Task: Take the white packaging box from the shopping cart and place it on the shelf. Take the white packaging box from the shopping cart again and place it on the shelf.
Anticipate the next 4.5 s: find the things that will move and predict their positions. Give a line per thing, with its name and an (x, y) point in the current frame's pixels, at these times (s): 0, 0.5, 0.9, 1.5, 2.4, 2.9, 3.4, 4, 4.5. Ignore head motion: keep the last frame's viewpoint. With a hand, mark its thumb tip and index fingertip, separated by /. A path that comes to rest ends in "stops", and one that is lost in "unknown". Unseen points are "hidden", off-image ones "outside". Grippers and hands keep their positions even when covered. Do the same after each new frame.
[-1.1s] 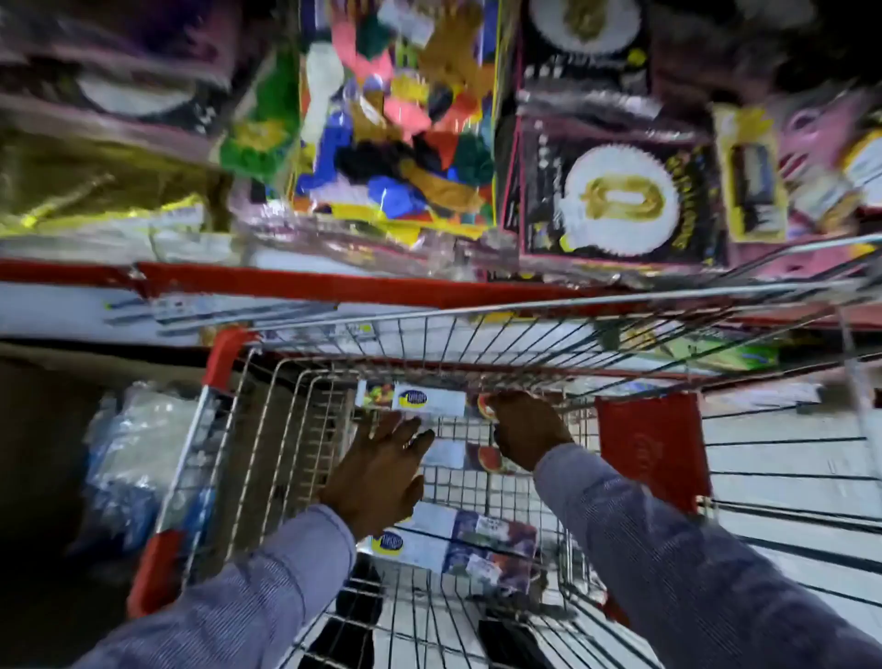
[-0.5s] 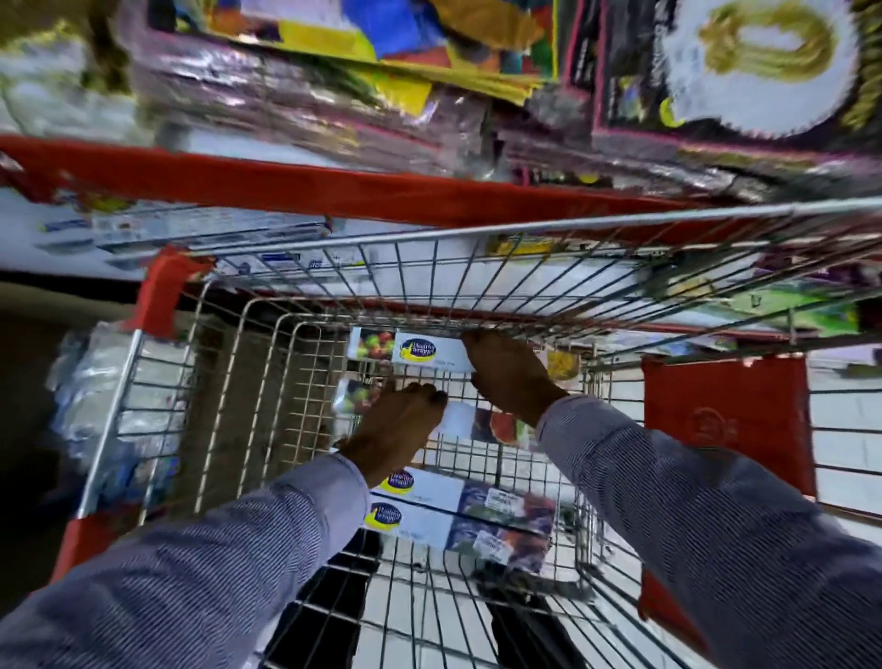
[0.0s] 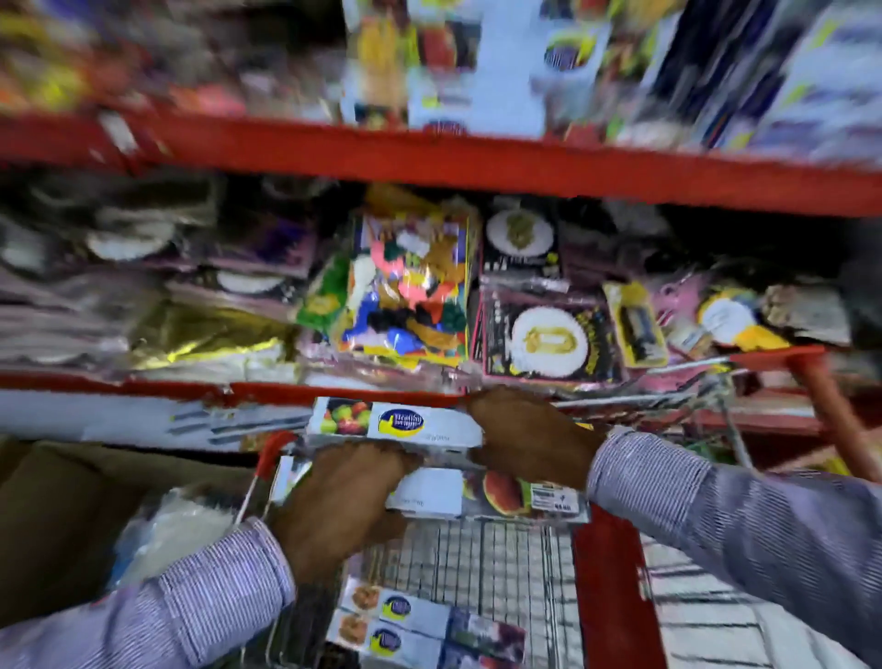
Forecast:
white cling film box with fruit pictures: (448, 425) (525, 97) outside outside outside stops
white cling film box with fruit pictures: (430, 492) (496, 206) (494, 122) (503, 92) (507, 57) (515, 52) stops
white box with purple end: (434, 619) (434, 619) (434, 619) (434, 619) (434, 619) (434, 619) (434, 619) (437, 600) (447, 536)
left hand: (384, 551)/(411, 477) (452, 254)/(473, 148) (467, 137)/(487, 65) (474, 109)/(483, 41) (477, 65)/(498, 14) (465, 318)/(474, 219) (398, 549)/(393, 490) (392, 612)/(408, 580) (400, 634)/(415, 613)
right hand: (470, 451)/(456, 412) (569, 143)/(539, 88) (523, 50)/(523, 11) (560, 32)/(547, 22) (623, 70)/(576, 39) (540, 281)/(555, 195) (463, 570)/(461, 528) (451, 616)/(450, 586) (458, 563)/(461, 535)

